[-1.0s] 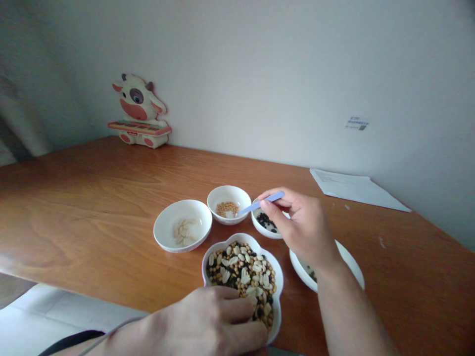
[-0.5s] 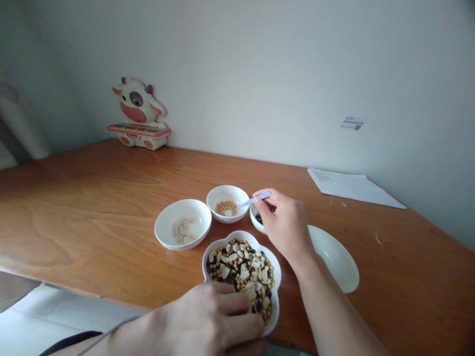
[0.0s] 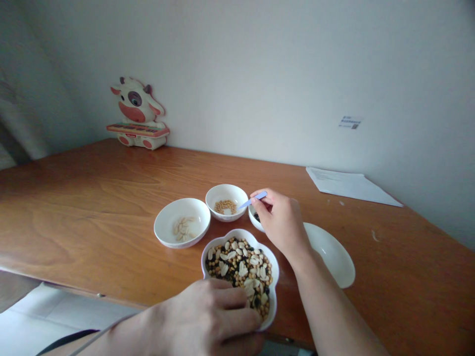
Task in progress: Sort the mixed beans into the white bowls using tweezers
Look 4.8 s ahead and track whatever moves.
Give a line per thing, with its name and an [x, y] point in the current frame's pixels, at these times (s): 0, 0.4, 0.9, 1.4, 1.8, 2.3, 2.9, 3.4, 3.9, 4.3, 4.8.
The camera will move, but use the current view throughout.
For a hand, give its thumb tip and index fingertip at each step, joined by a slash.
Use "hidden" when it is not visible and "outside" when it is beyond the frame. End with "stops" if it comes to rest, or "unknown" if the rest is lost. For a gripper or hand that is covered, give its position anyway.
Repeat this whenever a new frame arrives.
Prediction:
light purple tweezers: [252, 201] [253, 207] [240, 233] [235, 238] [234, 239] [232, 240] [232, 238] [250, 204] [251, 200] [251, 203] [242, 219]
left hand: [259, 347]/[255, 342] [255, 349]/[255, 345] [254, 351]/[258, 347] [254, 353]/[257, 348] [253, 355]/[253, 353] [252, 354]/[254, 352] stops
right hand: [254, 199]/[249, 200] [255, 201]/[251, 205] [241, 229]/[237, 235] [238, 233]/[232, 242] [237, 235]/[230, 243] [234, 236]/[228, 244] [233, 232]/[229, 241] [254, 199]/[249, 202] [255, 198]/[249, 199] [256, 200]/[251, 202] [245, 214]/[239, 218]

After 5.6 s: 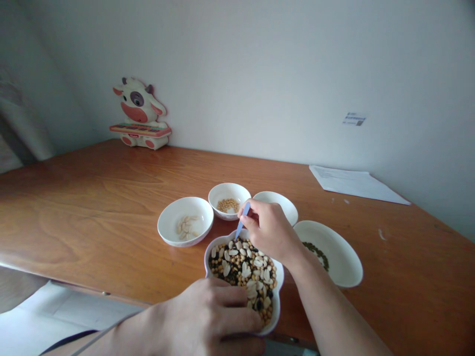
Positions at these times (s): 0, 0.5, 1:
light purple tweezers: [243, 221] [243, 219] [255, 201]
right hand: [245, 216]/[238, 221] [246, 214]/[239, 219] [259, 197]/[254, 199]

